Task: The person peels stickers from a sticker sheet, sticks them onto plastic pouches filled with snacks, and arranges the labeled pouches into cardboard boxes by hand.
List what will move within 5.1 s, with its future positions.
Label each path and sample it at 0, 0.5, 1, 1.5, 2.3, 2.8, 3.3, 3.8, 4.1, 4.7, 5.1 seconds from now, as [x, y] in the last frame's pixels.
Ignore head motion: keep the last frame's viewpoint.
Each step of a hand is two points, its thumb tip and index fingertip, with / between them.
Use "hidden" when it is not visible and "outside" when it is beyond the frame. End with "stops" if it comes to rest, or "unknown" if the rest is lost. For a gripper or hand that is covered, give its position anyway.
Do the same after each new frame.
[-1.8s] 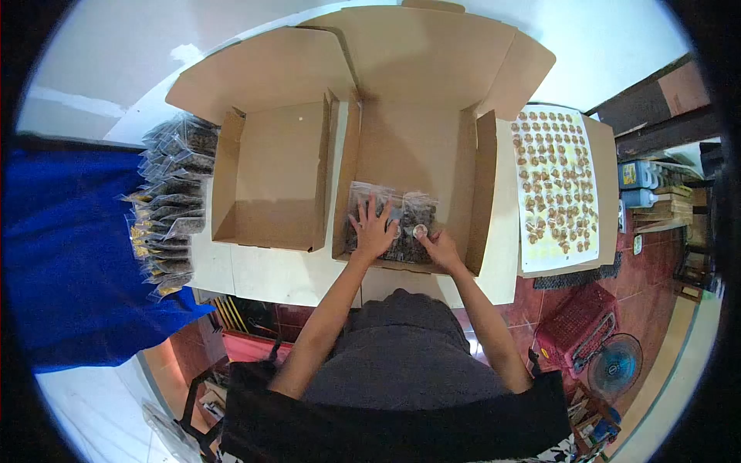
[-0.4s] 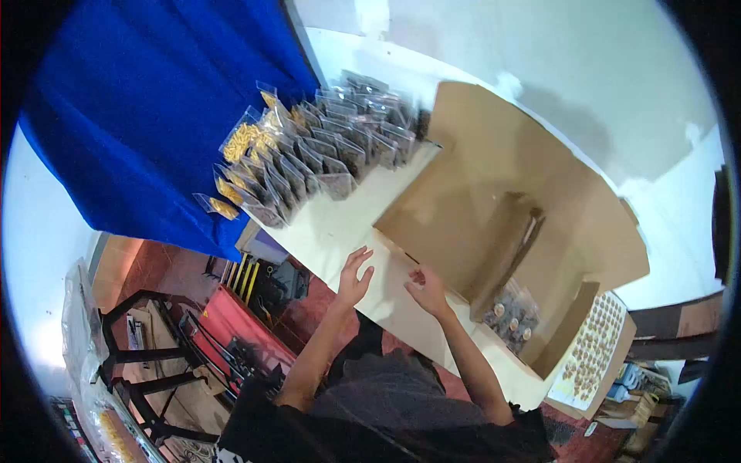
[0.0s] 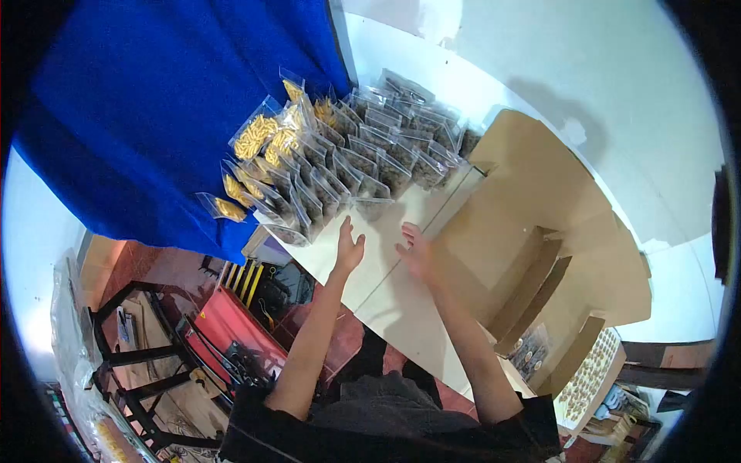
clear pouch of dark snacks: [372, 208] [372, 208] [381, 218] [433, 347] [523, 404] [542, 402] [568, 405] [573, 404] [577, 410] [580, 408] [576, 397]
round gold sticker: hidden hidden hidden hidden hidden hidden hidden hidden [571, 415] [588, 417] [579, 414]
left hand: [363, 237]/[347, 216] [365, 231]/[355, 206] [381, 269]/[374, 240] [426, 363]/[421, 333] [511, 415]/[512, 400] [532, 418]/[532, 406] [563, 420]/[561, 411] [572, 417]/[570, 407] [577, 420]/[575, 411] [579, 420]/[576, 409] [572, 409]/[568, 398]
right hand: [394, 247]/[404, 226] [375, 227]/[390, 204] [389, 236]/[391, 233] [460, 350]/[459, 348] [544, 410]/[541, 407] [559, 428]/[555, 425] [573, 426]/[572, 425] [569, 417]/[572, 416] [571, 418]/[571, 419] [588, 420]/[589, 418] [582, 414]/[581, 411]

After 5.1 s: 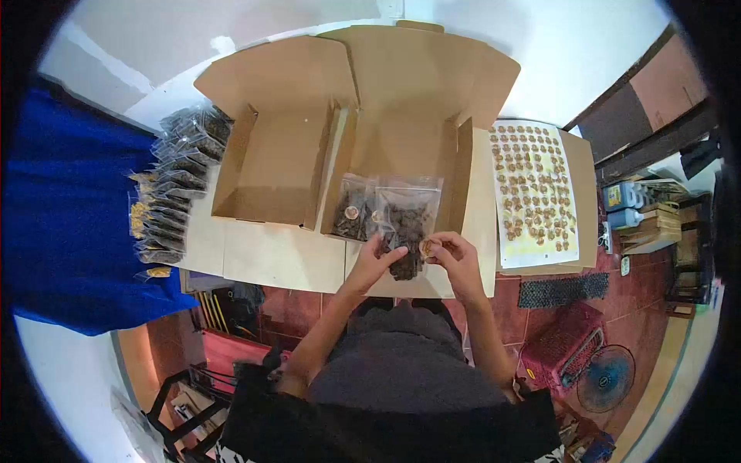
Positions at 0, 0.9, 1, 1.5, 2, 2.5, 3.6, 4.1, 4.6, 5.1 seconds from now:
clear pouch of dark snacks: [406, 226] [369, 207] [370, 205] [374, 199] [374, 200] [373, 200] [405, 203] [426, 209] [424, 217] [420, 224]
round gold sticker: [427, 248] [358, 215] [364, 213] [367, 210] [369, 214] [369, 211] [400, 214] [429, 212] [424, 219] [427, 221]
left hand: [404, 247]/[400, 234] [353, 226]/[356, 212] [353, 223]/[356, 210] [358, 220]/[361, 201] [354, 219]/[360, 203] [361, 218]/[361, 206] [385, 218]/[389, 212] [354, 241]/[354, 234] [343, 267]/[342, 261] [327, 297]/[327, 291]
right hand: [435, 245]/[430, 241] [365, 221]/[373, 205] [369, 222]/[372, 209] [375, 213]/[376, 207] [376, 216]/[394, 212] [373, 217]/[389, 215] [406, 219]/[412, 213] [431, 214]/[437, 212] [422, 220]/[432, 216] [418, 222]/[435, 208]

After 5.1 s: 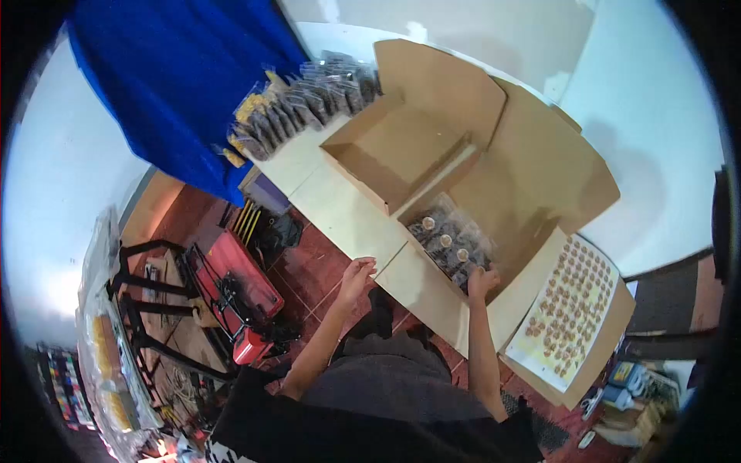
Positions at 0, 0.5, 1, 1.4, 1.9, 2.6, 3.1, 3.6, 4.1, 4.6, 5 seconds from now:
clear pouch of dark snacks: hidden hidden [322, 88] [330, 93] [327, 85] [437, 184] [532, 312] [529, 299] [526, 284] [492, 242] [500, 230]
left hand: [371, 264]/[374, 260] [326, 221]/[330, 220] [292, 150]/[298, 149] [292, 143]/[298, 141] [293, 149]/[298, 149] [420, 213]/[426, 198] [511, 325]/[514, 309] unknown
right hand: [474, 264]/[492, 264] [418, 211]/[432, 207] [339, 121]/[344, 113] [343, 100]/[350, 94] [346, 88]/[347, 89] [473, 190]/[468, 191] [550, 354]/[550, 356] stops

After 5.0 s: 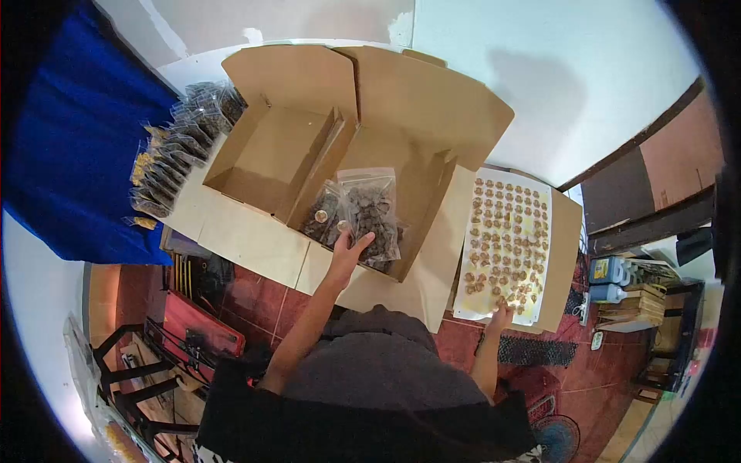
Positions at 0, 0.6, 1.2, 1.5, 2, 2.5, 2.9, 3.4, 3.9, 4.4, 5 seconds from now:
clear pouch of dark snacks: [370, 214] [384, 238] [383, 248] [378, 250] [335, 244] [301, 225] [295, 220] [296, 225] [297, 231] [322, 227] [396, 242]
round gold sticker: hidden hidden [488, 300] [438, 283] [333, 261] [290, 237] [284, 234] [289, 235] [296, 240] [322, 238] [400, 247]
left hand: [370, 235]/[364, 224] [382, 260]/[377, 246] [384, 272]/[377, 252] [377, 276]/[367, 250] [325, 280]/[325, 237] [288, 256]/[297, 234] [282, 234]/[295, 220] [284, 236]/[294, 222] [293, 243]/[303, 233] [313, 239]/[317, 225] [400, 248]/[384, 232]
right hand: [501, 299]/[503, 300] [503, 305]/[499, 309] [489, 300]/[492, 300] [440, 283]/[442, 276] [340, 263]/[342, 252] [296, 242]/[306, 240] [288, 237]/[298, 237] [290, 242]/[299, 242] [298, 247]/[302, 246] [325, 273]/[347, 259] [412, 330]/[428, 327]

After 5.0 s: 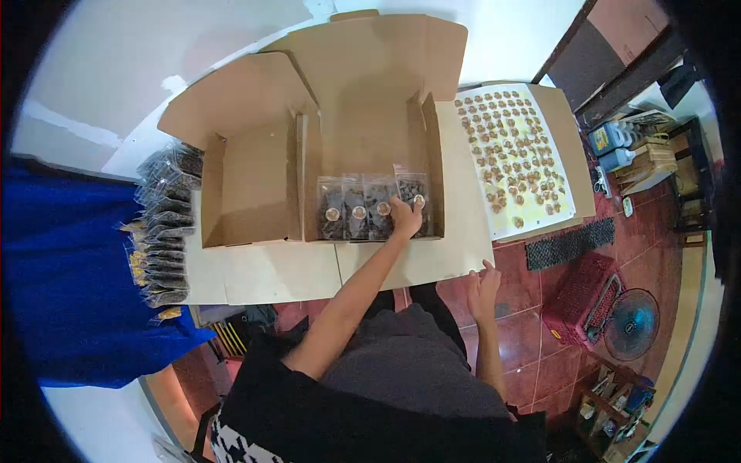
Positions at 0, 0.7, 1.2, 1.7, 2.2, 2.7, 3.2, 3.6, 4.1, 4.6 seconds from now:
clear pouch of dark snacks: hidden hidden hidden hidden hidden [186, 180] [186, 180] [186, 180] [185, 182] [150, 221]
round gold sticker: hidden [523, 221] [519, 222] [516, 230] [470, 236] [374, 212] [267, 188] [180, 160] [172, 163] [122, 202]
left hand: [420, 202]/[397, 195] [428, 211]/[398, 202] [369, 249]/[341, 246] [367, 248]/[341, 242] [291, 264]/[272, 256] [254, 273]/[238, 271] [230, 296]/[226, 297] [207, 282]/[209, 282] [196, 290]/[199, 290] [169, 281]/[155, 270]
right hand: [474, 273]/[486, 262] [520, 226]/[526, 220] [517, 225]/[520, 221] [514, 229]/[515, 227] [467, 236]/[470, 236] [312, 247]/[305, 242] [269, 214]/[264, 187] [190, 187]/[179, 160] [178, 180]/[170, 163] [133, 222]/[119, 201]

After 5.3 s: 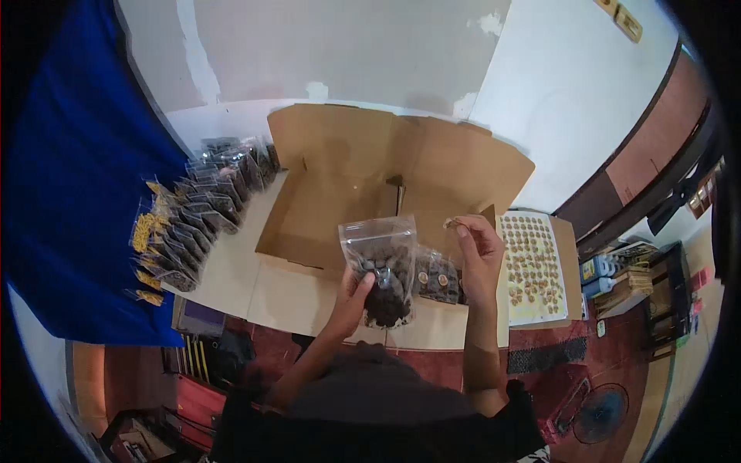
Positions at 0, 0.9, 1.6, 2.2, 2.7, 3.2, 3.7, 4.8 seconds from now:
clear pouch of dark snacks: [382, 270] [379, 271] [379, 280] [338, 281] [302, 291] [310, 297] [345, 291] [431, 215]
round gold sticker: [453, 223] [413, 273] [397, 292] [340, 294] [294, 307] [296, 312] [340, 299] [448, 215]
left hand: [374, 277]/[370, 255] [376, 277]/[368, 257] [378, 288]/[371, 270] [331, 294]/[324, 273] [287, 301]/[288, 283] [289, 308]/[292, 286] [333, 300]/[337, 276] [447, 215]/[437, 202]
right hand: [459, 229]/[459, 218] [418, 279]/[418, 263] [411, 293]/[408, 293] [348, 300]/[348, 302] [301, 312]/[301, 313] [300, 316]/[303, 319] [345, 302]/[366, 301] [446, 225]/[455, 214]

